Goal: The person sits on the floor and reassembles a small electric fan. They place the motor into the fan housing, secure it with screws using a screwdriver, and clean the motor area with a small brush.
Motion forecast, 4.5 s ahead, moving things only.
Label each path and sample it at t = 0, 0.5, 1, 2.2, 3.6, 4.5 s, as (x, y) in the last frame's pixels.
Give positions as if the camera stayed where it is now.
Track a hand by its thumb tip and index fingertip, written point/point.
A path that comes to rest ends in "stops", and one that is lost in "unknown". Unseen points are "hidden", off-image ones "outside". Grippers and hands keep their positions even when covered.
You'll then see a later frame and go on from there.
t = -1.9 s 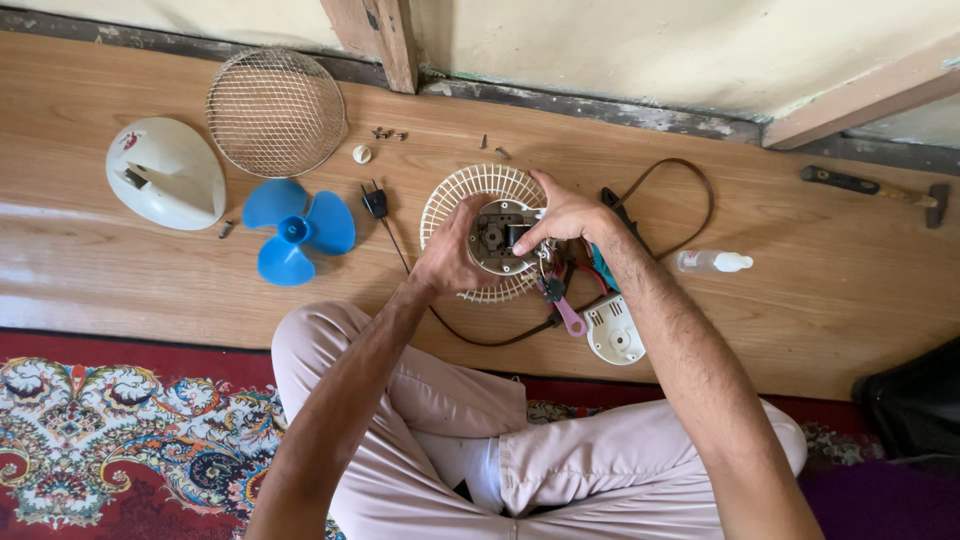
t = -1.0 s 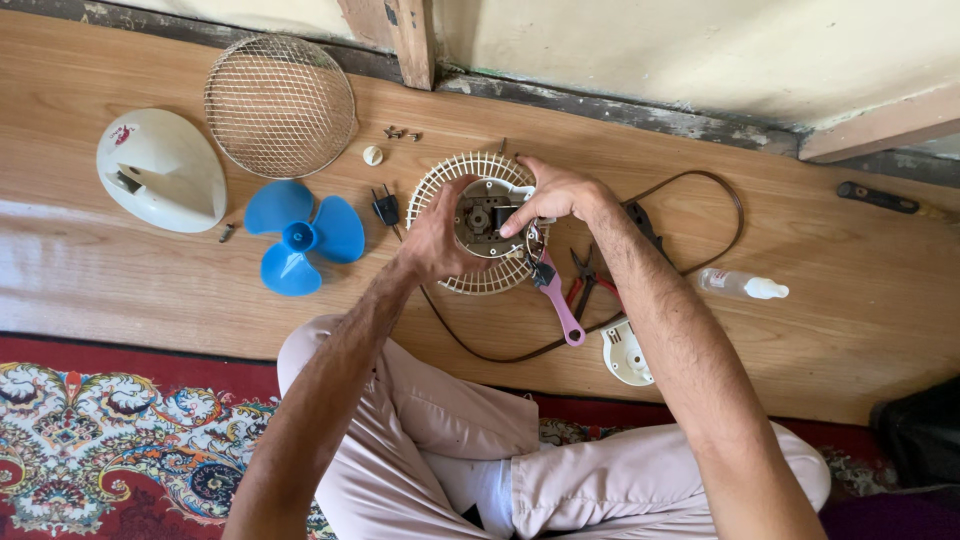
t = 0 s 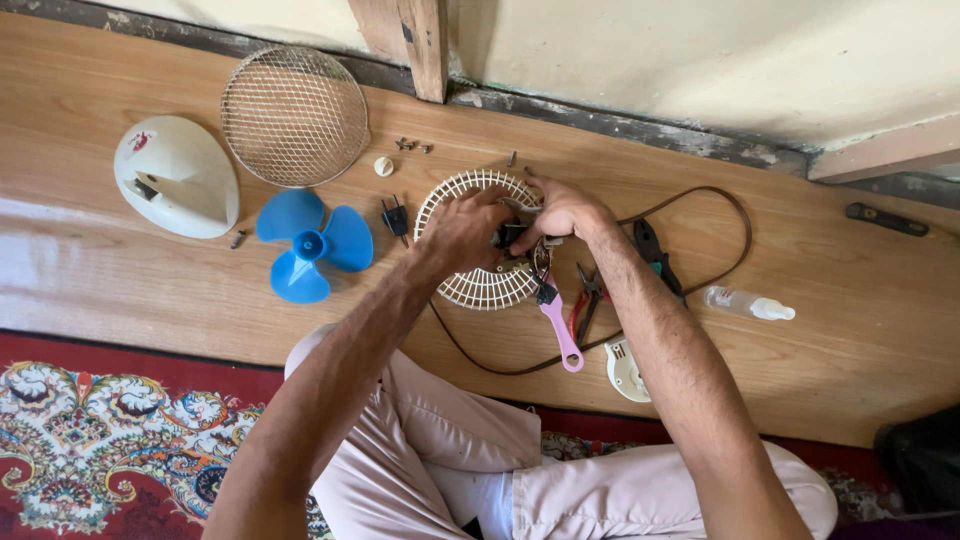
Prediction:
pink cleaning brush: (559, 326) (559, 326) (559, 326) (578, 297) stops
long metal screw: (535, 174) (535, 174) (535, 174) (535, 174) (530, 149) (592, 189)
left hand: (506, 262)/(517, 222) (510, 274)/(518, 231) (502, 259)/(519, 211) (496, 274)/(503, 205) (506, 286)/(498, 213) (501, 285)/(501, 212)
right hand: (518, 254)/(530, 180) (520, 259)/(532, 190) (565, 244)/(577, 240) (581, 302)/(593, 281) (535, 162)/(528, 150) (594, 196)/(593, 187)

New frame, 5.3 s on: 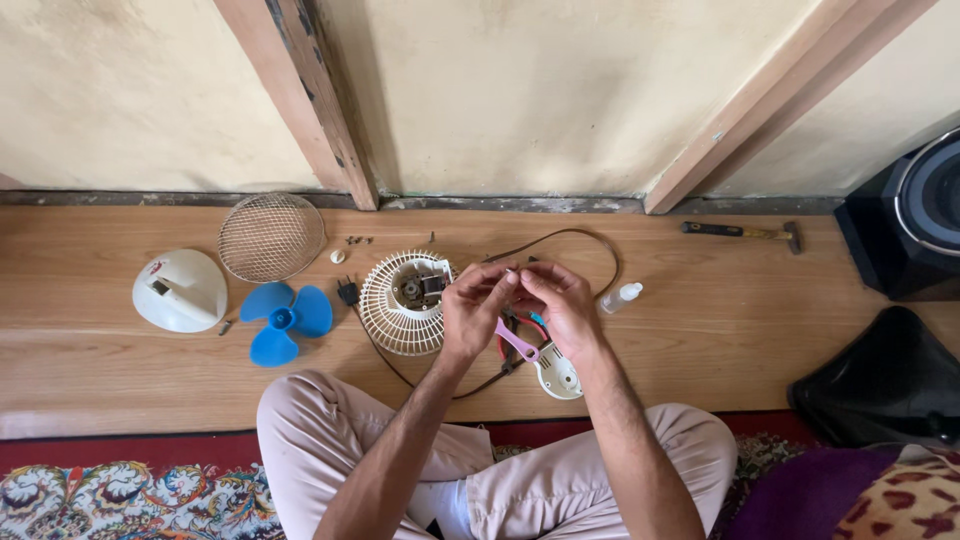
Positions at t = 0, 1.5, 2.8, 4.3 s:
pink cleaning brush: (514, 341) (537, 280) (752, 189) (741, 193)
left hand: (512, 280)/(513, 265) (518, 284)/(517, 281) (725, 187)/(725, 186) (703, 197)/(713, 177)
right hand: (526, 276)/(521, 271) (553, 298)/(549, 277) (779, 210)/(777, 186) (770, 205)/(772, 190)

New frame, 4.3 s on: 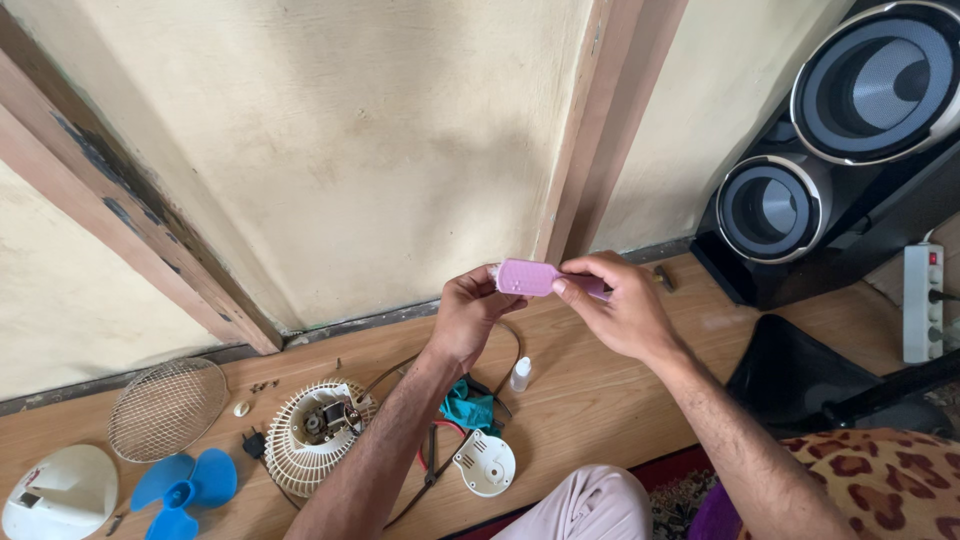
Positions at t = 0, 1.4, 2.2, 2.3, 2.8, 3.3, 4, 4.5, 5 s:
pink cleaning brush: (543, 280) (562, 275) (559, 274) (568, 266) (569, 252) (583, 244) (529, 282) (561, 261) (548, 274)
long metal screw: hidden hidden (503, 282) (515, 276) (539, 299) (547, 301) (516, 283) (495, 271) (527, 293)
left hand: (517, 289)/(523, 272) (517, 297)/(518, 282) (504, 287)/(488, 291) (501, 285)/(487, 290) (525, 304)/(516, 303) (541, 318)/(539, 303) (504, 289)/(507, 283) (484, 283)/(485, 278) (522, 303)/(523, 299)
right hand: (559, 288)/(563, 274) (577, 281)/(582, 268) (574, 280)/(580, 266) (585, 272)/(590, 260) (551, 296)/(548, 293) (558, 291)/(556, 293) (545, 289)/(543, 305) (574, 274)/(586, 295) (570, 269)/(586, 294)

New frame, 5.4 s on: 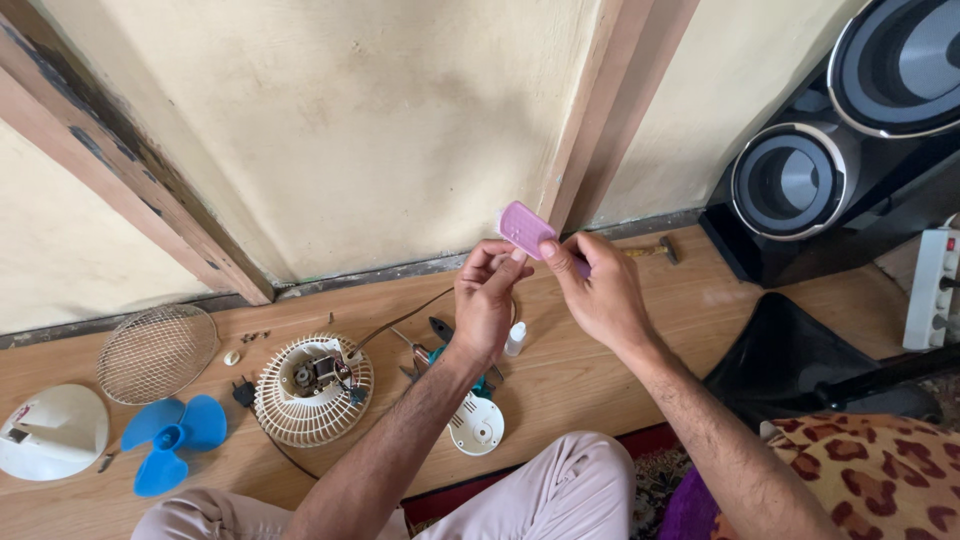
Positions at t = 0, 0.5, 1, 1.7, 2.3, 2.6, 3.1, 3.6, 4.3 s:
long metal screw: (515, 240) (498, 222) hidden hidden hidden (519, 258) (539, 261) (527, 257) (513, 251)
left hand: (518, 253)/(517, 250) (487, 233)/(490, 231) (507, 247)/(511, 245) (500, 240)/(501, 238) (506, 252)/(516, 240) (527, 269)/(525, 251) (533, 273)/(535, 256) (512, 258)/(514, 251) (501, 262)/(510, 251)
right hand: (544, 247)/(566, 264) (552, 247)/(568, 271) (537, 255)/(548, 278) (548, 257)/(541, 278) (551, 259)/(544, 272) (542, 262)/(541, 257) (551, 264)/(545, 266) (548, 267)/(544, 281) (557, 253)/(561, 262)

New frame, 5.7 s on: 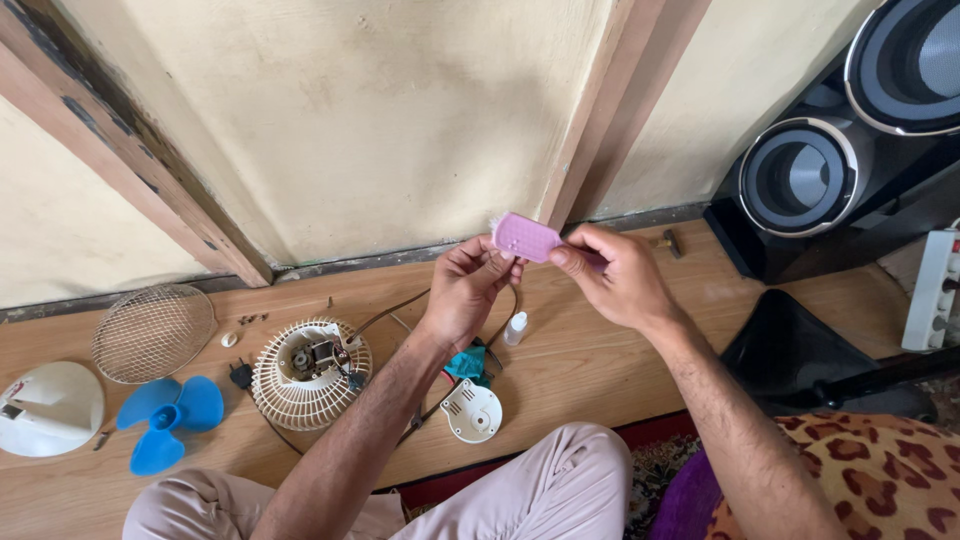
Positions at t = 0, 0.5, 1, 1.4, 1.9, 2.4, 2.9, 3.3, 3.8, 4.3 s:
pink cleaning brush: (537, 241) (557, 240) (549, 267) (561, 247) (573, 242) (541, 270) (558, 252) (547, 264) (491, 308) (415, 345)
long metal screw: hidden (515, 255) (515, 257) (514, 259) (514, 253) (511, 257) (508, 260) (496, 267) (422, 279) (323, 313)
left hand: (507, 253)/(517, 249) (505, 257)/(517, 241) (514, 274)/(524, 257) (510, 262)/(520, 243) (500, 265)/(511, 248) (514, 278)/(525, 258) (499, 266)/(511, 250) (483, 281)/(495, 262) (411, 287)/(425, 275) (305, 319)/(322, 307)
right hand: (557, 259)/(564, 260) (568, 252)/(574, 256) (567, 267)/(579, 257) (576, 252)/(588, 244) (589, 250)/(601, 243) (558, 270)/(573, 261) (578, 259)/(586, 255) (559, 266)/(577, 259) (503, 322)/(508, 302) (428, 360)/(435, 350)

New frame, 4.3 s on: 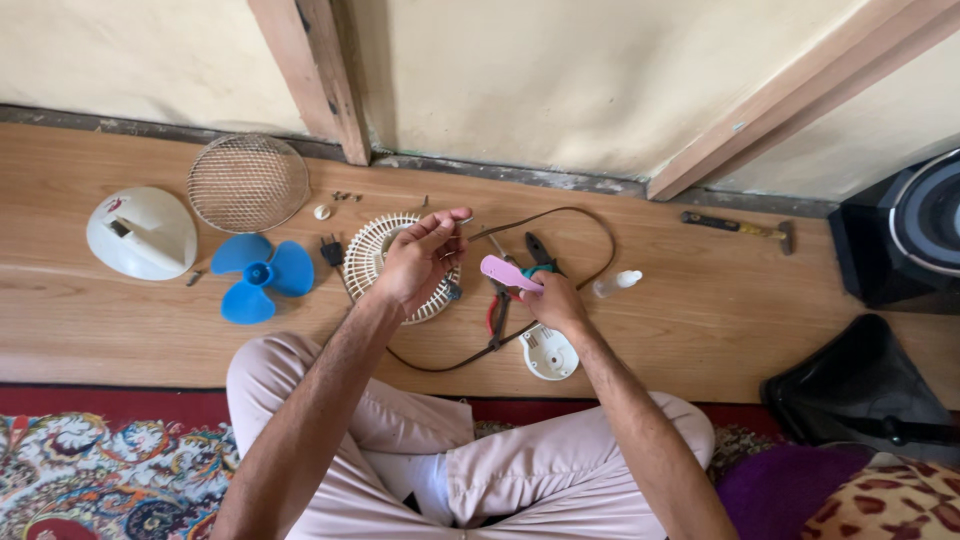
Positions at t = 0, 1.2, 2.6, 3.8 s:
metal fan motor: (416, 259) (416, 259) (393, 251) (389, 251)
pink cleaning brush: (510, 274) (468, 292) (433, 305) (433, 305)
long metal screw: (465, 220) (411, 263) (393, 231) (397, 238)
left hand: (446, 221)/(465, 214) (401, 275)/(403, 264) (412, 285)/(394, 255) (410, 285)/(396, 259)
right hand: (524, 293)/(531, 285) (465, 287)/(473, 287) (397, 234)/(391, 226) (403, 239)/(404, 236)

